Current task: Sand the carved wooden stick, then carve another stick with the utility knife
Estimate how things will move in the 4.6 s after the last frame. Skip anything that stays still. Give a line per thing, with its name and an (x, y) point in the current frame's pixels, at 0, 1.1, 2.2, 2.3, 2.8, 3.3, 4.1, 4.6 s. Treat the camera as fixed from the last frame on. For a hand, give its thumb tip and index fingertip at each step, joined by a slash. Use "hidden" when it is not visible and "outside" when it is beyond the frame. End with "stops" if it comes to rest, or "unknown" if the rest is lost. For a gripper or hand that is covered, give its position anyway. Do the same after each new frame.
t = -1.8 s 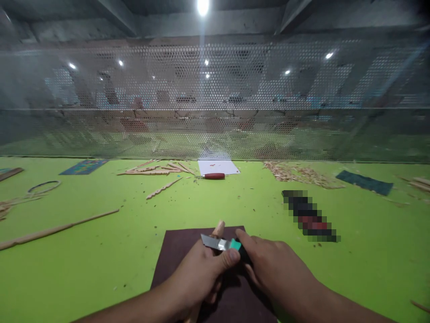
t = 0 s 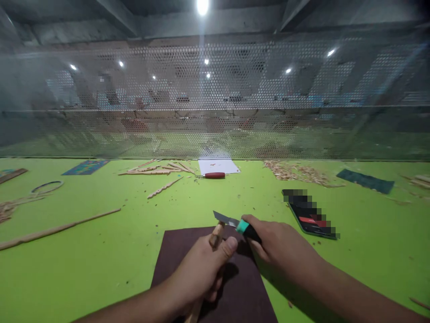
wooden stick with a dark knot: (206, 272) (208, 269) (210, 267) (209, 267) (211, 261) (217, 273) (215, 273) (209, 270)
green and black utility knife: (247, 231) (248, 229) (249, 228) (249, 228) (248, 228) (246, 233) (237, 259) (233, 259)
left hand: (240, 236)/(227, 255) (236, 232)/(228, 252) (240, 241)/(232, 238) (239, 242)/(233, 238) (235, 244)/(233, 234) (238, 250)/(233, 240) (243, 257)/(235, 242) (233, 254)/(228, 278)
right hand: (254, 239)/(244, 230) (256, 238)/(245, 226) (256, 235)/(244, 226) (255, 236)/(243, 228) (253, 234)/(244, 228) (252, 242)/(236, 228) (246, 265)/(235, 252) (245, 267)/(232, 251)

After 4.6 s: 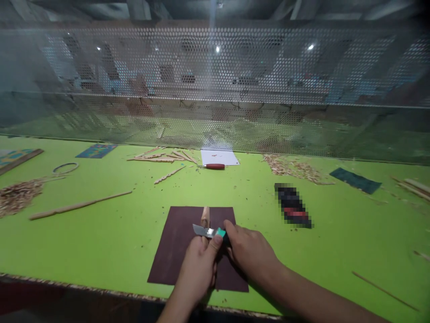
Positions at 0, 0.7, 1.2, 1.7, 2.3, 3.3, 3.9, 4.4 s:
wooden stick with a dark knot: (204, 242) (208, 247) (208, 245) (209, 245) (213, 239) (223, 239) (218, 257) (212, 253)
green and black utility knife: (224, 236) (225, 247) (227, 242) (228, 241) (231, 237) (267, 231) (259, 235) (262, 233)
left hand: (223, 232)/(219, 249) (233, 247)/(225, 224) (227, 243)/(222, 226) (223, 242)/(222, 230) (226, 231)/(218, 219) (231, 232)/(234, 235) (216, 231)/(234, 243) (219, 233)/(225, 249)
right hand: (233, 242)/(224, 231) (229, 253)/(220, 237) (233, 251)/(222, 232) (238, 250)/(226, 227) (238, 244)/(226, 221) (247, 220)/(239, 226) (239, 232)/(235, 238) (243, 225)/(236, 231)

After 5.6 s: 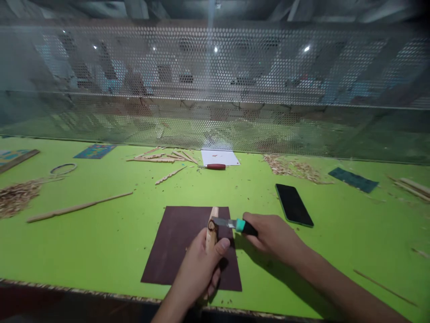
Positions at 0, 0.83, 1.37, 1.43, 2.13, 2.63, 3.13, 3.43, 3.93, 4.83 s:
wooden stick with a dark knot: (211, 244) (225, 215) (226, 205) (226, 205) (229, 209) (228, 209) (227, 208) (227, 209) (226, 211) (224, 207)
green and black utility knife: (245, 227) (245, 212) (245, 205) (244, 206) (255, 199) (261, 194) (258, 194) (252, 208) (248, 209) (243, 209)
left hand: (229, 236)/(223, 240) (246, 212)/(236, 219) (242, 200)/(236, 207) (241, 198)/(236, 207) (248, 200)/(239, 211) (245, 200)/(235, 209) (244, 199)/(234, 207) (246, 200)/(234, 208) (242, 202)/(236, 209) (235, 198)/(232, 207)
right hand: (248, 234)/(249, 235) (250, 217)/(248, 216) (247, 211)/(249, 209) (246, 210)/(248, 209) (251, 202)/(252, 206) (257, 202)/(251, 195) (259, 206)/(250, 190) (251, 214)/(250, 214) (250, 210)/(252, 212) (248, 214)/(247, 214)

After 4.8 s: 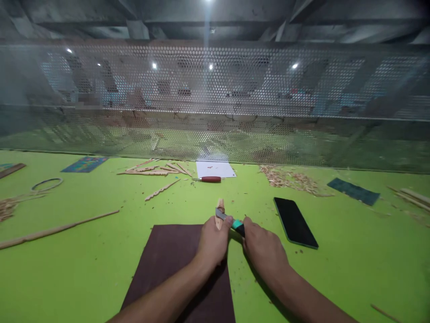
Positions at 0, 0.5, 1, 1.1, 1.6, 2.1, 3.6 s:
green and black utility knife: (240, 228) (246, 228) (254, 214) (254, 216) (249, 226) (247, 227) (254, 221)
left hand: (231, 216)/(228, 226) (238, 224)/(230, 231) (240, 219)/(230, 233) (240, 218)/(232, 234) (245, 225)/(237, 231) (244, 226)/(241, 221) (231, 212)/(227, 217)
right hand: (246, 233)/(245, 234) (251, 232)/(250, 231) (257, 222)/(257, 221) (257, 222)/(257, 221) (254, 231)/(251, 230) (253, 232)/(250, 231) (255, 225)/(254, 227)

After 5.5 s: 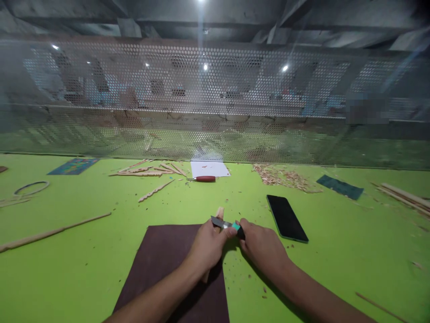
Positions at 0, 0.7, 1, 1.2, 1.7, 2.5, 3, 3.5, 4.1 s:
wooden stick with a dark knot: (214, 241) (222, 250) (216, 246) (213, 245) (213, 242) (214, 240) (213, 241) (212, 243) (211, 246)

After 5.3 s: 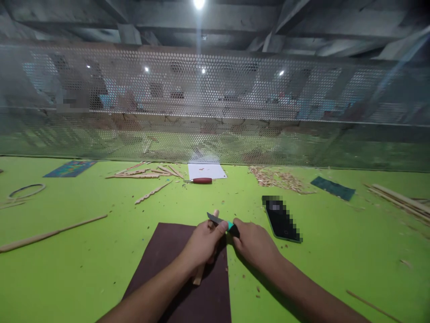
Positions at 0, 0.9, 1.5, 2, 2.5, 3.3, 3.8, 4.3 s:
wooden stick with a dark knot: (208, 245) (212, 247) (211, 249) (210, 251) (210, 252) (207, 248) (208, 244) (196, 236)
green and black utility knife: (233, 229) (239, 216) (251, 218) (243, 226) (240, 229) (241, 232) (243, 226) (238, 227)
left hand: (230, 220)/(220, 234) (229, 218)/(226, 229) (232, 228)/(225, 230) (231, 228)/(225, 232) (229, 226)/(223, 232) (225, 221)/(220, 229) (223, 222)/(221, 229) (216, 216)/(211, 221)
right hand: (236, 233)/(236, 233) (232, 218)/(233, 220) (249, 233)/(241, 206) (246, 236)/(232, 218) (244, 240)/(228, 222) (240, 231)/(226, 229) (243, 228)/(228, 219) (241, 231)/(229, 216)

